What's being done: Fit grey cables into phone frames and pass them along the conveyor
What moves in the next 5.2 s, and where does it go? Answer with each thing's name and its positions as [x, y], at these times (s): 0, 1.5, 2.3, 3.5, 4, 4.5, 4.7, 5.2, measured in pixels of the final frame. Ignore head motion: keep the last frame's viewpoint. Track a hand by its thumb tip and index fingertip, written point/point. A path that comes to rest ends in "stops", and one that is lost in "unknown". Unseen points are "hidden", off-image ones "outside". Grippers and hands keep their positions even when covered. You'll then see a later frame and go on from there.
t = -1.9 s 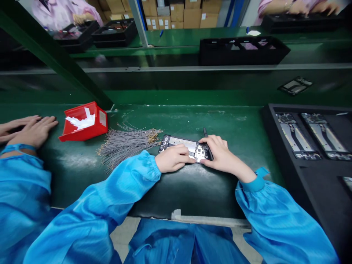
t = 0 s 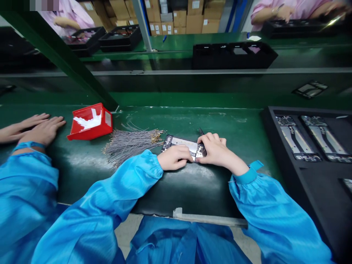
black and silver phone frame: [185, 148] [182, 149] [191, 151] [238, 90] stops
black and silver phone frame: [295, 138] [295, 138] [295, 138] [291, 135] [318, 113] [217, 162] [213, 158] [213, 155]
black tweezers: [201, 133] [196, 135] [191, 133] hidden hidden [199, 144] [198, 136] [200, 132]
left hand: [187, 160]/[193, 165] [189, 162]/[190, 165] [186, 162]/[189, 137] [293, 152]/[307, 151] [299, 121]/[338, 104] [199, 161]/[209, 166] [171, 149]/[186, 150] [159, 145]/[159, 144]
right hand: [197, 159]/[199, 145] [195, 156]/[197, 146] [192, 161]/[189, 140] unknown

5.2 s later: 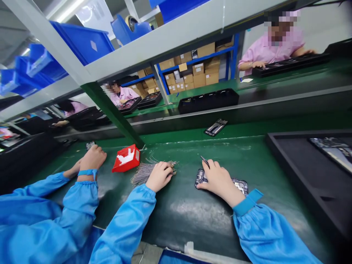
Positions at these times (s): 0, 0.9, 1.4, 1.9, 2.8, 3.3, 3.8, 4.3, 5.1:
black and silver phone frame: [221, 184] [219, 184] [219, 183] [219, 183] [219, 182] [219, 182] [218, 183] [219, 184] [203, 176]
black tweezers: [205, 161] [205, 170] [208, 170] [208, 172] [208, 175] [208, 175] [204, 179] [211, 171] [234, 175]
thin grey cable: hidden [192, 180] [194, 180] [195, 180] [196, 179] [195, 180] [195, 181] [201, 190] [213, 186]
left hand: [172, 174]/[172, 174] [193, 180]/[195, 181] [194, 180]/[195, 181] [194, 180]/[195, 181] [194, 180]/[195, 181] [194, 179]/[195, 181] [194, 180]/[195, 181] [196, 193]/[200, 193] [209, 191]/[209, 189]
right hand: [199, 183]/[202, 163] [200, 173]/[198, 175] [201, 174]/[201, 176] [201, 175]/[199, 177] [201, 177]/[200, 180] [201, 176]/[199, 179] [199, 179]/[199, 183] [204, 171]/[203, 174] [229, 179]/[230, 183]

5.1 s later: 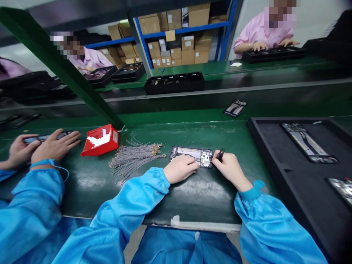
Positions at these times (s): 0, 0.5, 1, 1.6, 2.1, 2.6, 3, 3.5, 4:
black tweezers: [219, 155] [224, 163] [221, 163] [221, 166] [219, 166] [223, 162] stops
left hand: [196, 170]/[195, 169] [201, 167]/[198, 167] stops
right hand: [215, 159]/[215, 163] [215, 163]/[215, 168] [213, 164]/[212, 168] [211, 166]/[212, 171] [211, 166]/[213, 172] [213, 164]/[214, 168] [213, 164]/[213, 167] [213, 167]/[213, 170] [214, 168]/[213, 170]

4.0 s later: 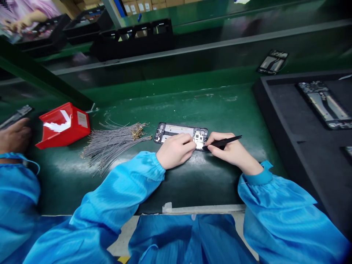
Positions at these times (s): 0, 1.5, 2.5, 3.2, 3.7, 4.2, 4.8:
black tweezers: [223, 142] [210, 142] [210, 142] [208, 142] [209, 140] [208, 139] [204, 136]
left hand: [194, 148]/[192, 150] [195, 143]/[194, 145] [194, 152]/[198, 151] [195, 153]/[198, 152] [185, 148]/[193, 150] stops
right hand: [210, 148]/[209, 150] [203, 147]/[198, 138] [203, 148]/[198, 137] [203, 148]/[197, 138] [201, 148]/[198, 137] [201, 147]/[197, 136] [198, 146]/[196, 135]

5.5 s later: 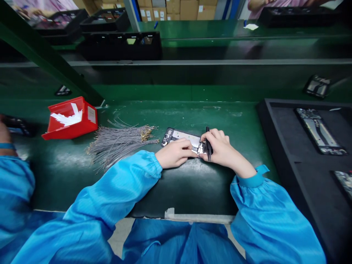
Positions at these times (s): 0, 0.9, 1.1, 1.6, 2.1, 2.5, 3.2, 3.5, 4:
black and silver phone frame: [186, 143] [186, 143] [186, 144] [185, 143] [183, 143] [184, 144] [180, 144] [174, 137] [182, 134]
black tweezers: [208, 144] [205, 145] [206, 146] [203, 145] [201, 144] [203, 142] [212, 138] [216, 137] [229, 148]
left hand: [190, 154]/[197, 157] [188, 154]/[194, 158] [190, 151]/[193, 153] [190, 151]/[193, 154] [187, 155]/[190, 159] [190, 156]/[190, 158] [192, 158]/[194, 140] [186, 144]/[188, 141] [185, 146]/[187, 146]
right hand: [202, 154]/[202, 143] [200, 154]/[199, 143] [197, 154]/[199, 145] [197, 153]/[198, 143] [195, 153]/[198, 142] [198, 144]/[198, 140] [204, 134]/[202, 135] [205, 134]/[200, 135] [212, 140]/[205, 136]

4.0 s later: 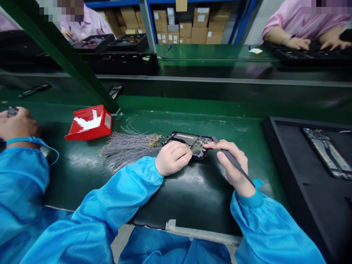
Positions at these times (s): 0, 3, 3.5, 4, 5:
black and silver phone frame: [188, 144] [214, 101] stops
black and silver phone frame: [329, 152] hidden hidden [195, 161] [213, 162]
black tweezers: [233, 161] hidden hidden hidden [213, 149]

